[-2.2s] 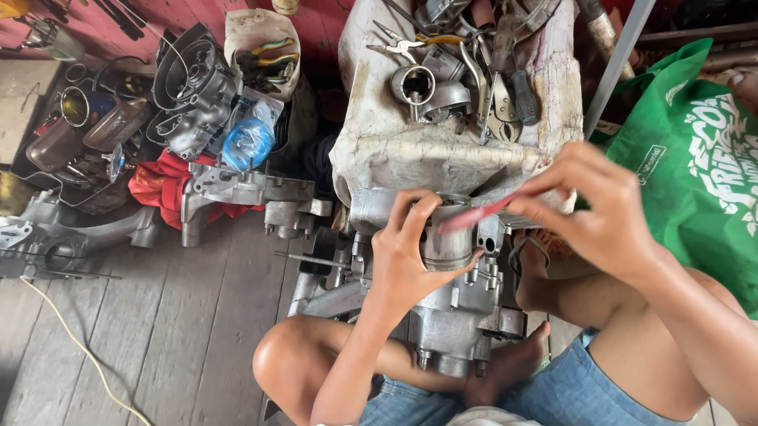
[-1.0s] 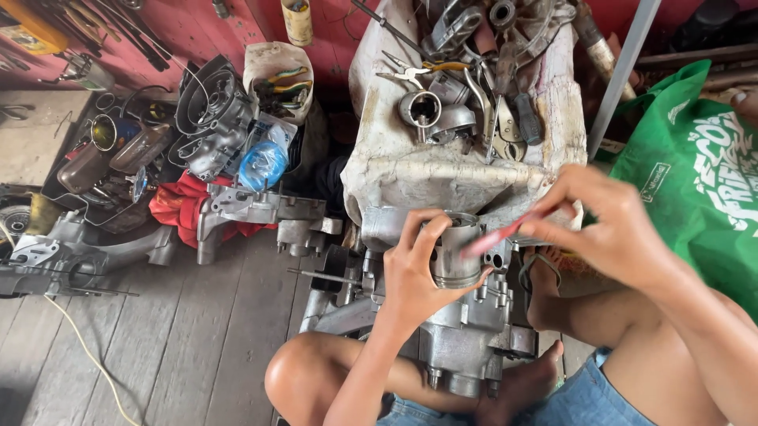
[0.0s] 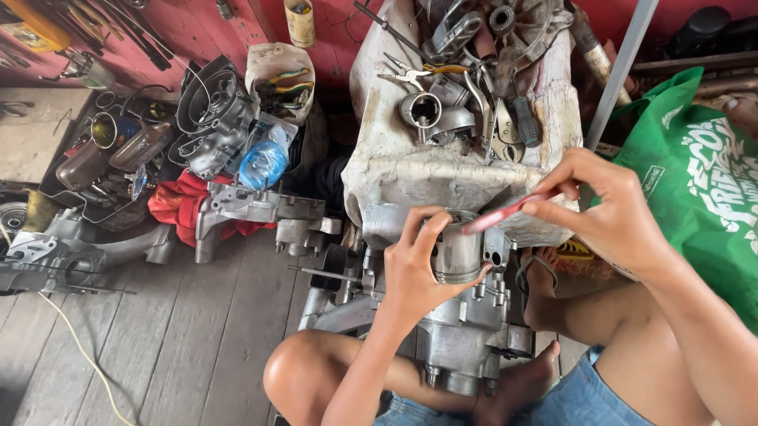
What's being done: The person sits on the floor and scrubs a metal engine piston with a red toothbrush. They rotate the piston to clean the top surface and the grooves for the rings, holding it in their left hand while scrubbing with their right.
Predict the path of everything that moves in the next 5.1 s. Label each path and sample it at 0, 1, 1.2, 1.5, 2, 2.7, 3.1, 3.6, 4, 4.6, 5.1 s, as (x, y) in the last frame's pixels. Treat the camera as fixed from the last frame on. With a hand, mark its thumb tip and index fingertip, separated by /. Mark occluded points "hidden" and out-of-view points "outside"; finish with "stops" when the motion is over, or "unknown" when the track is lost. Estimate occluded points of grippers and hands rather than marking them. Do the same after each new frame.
red toothbrush: (514, 208) (499, 238) (507, 219) (512, 211) (499, 248) (510, 232) (516, 214) (491, 249) (492, 250) (504, 228) (501, 231)
right hand: (526, 217)/(537, 206) (512, 237)/(518, 224) (520, 224)/(527, 211) (527, 216)/(533, 201) (515, 246)/(517, 229) (522, 236)/(526, 219) (527, 219)/(531, 207) (505, 242)/(506, 228) (507, 246)/(507, 231) (518, 229)/(520, 215) (514, 231)/(516, 218)

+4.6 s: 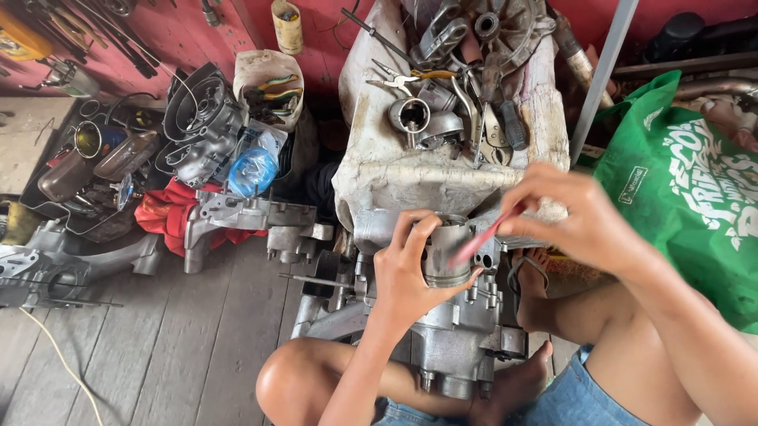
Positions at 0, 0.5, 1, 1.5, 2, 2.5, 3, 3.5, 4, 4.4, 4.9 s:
red toothbrush: (493, 230) (490, 233) (497, 221) (483, 251) (498, 215) (492, 237) (488, 243) (502, 214) (492, 243) (488, 250) (499, 214)
left hand: (474, 267)/(439, 220) (472, 269)/(439, 221) (472, 267)/(439, 222) (475, 266)/(440, 222) (474, 267)/(439, 222) (472, 270)/(440, 221) (472, 269)/(440, 221) (475, 268)/(440, 221) (472, 273)/(439, 220) (460, 275)/(440, 223) (473, 266)/(437, 220)
right hand: (506, 230)/(508, 216) (502, 232)/(504, 219) (508, 222)/(510, 211) (496, 241)/(497, 229) (510, 218)/(510, 203) (505, 231)/(503, 217) (502, 237)/(502, 223) (511, 217)/(515, 203) (505, 231)/(507, 218) (500, 241)/(502, 227) (509, 214)/(509, 201)

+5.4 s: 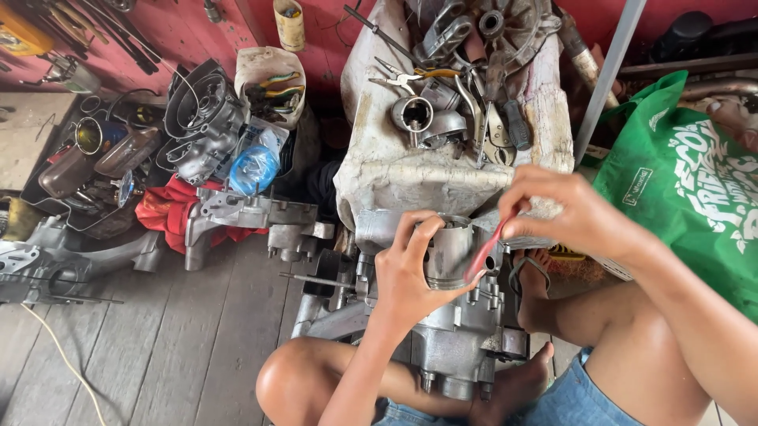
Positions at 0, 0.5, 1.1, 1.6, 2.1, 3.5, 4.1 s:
red toothbrush: (494, 240) (496, 235) (485, 256) (495, 225) (495, 224) (501, 228) (513, 208)
left hand: (468, 274)/(441, 222) (474, 271)/(441, 222) (475, 273)/(442, 222) (477, 269)/(442, 222) (477, 266)/(442, 223) (481, 269)/(446, 222) (483, 268)/(449, 225)
right hand: (505, 233)/(507, 221) (506, 232)/(509, 218) (500, 245)/(499, 231) (506, 227)/(504, 215) (505, 223)/(507, 208) (513, 224)/(512, 214) (520, 208)/(521, 199)

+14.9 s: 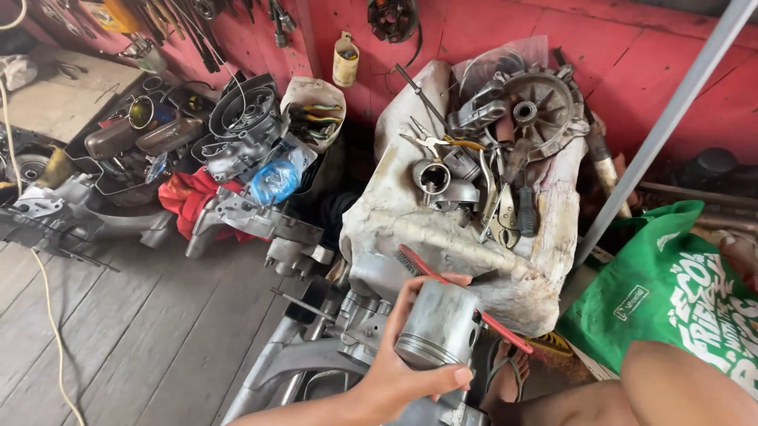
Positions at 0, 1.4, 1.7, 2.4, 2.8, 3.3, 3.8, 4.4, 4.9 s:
metal engine piston: (438, 325) (455, 395) (465, 383) (436, 349) (443, 346) (434, 331) (442, 323) (451, 322) (457, 326)
red toothbrush: (469, 304) (469, 304) (469, 304) (521, 287) (509, 323) (524, 317) (474, 374) (510, 340) (514, 323)
left hand: (465, 377)/(446, 286) outside/(466, 343) outside/(467, 333) (478, 395)/(437, 306) (473, 388)/(441, 307) (466, 363)/(433, 295) (461, 368)/(454, 290) (468, 358)/(457, 286) (471, 360)/(460, 289)

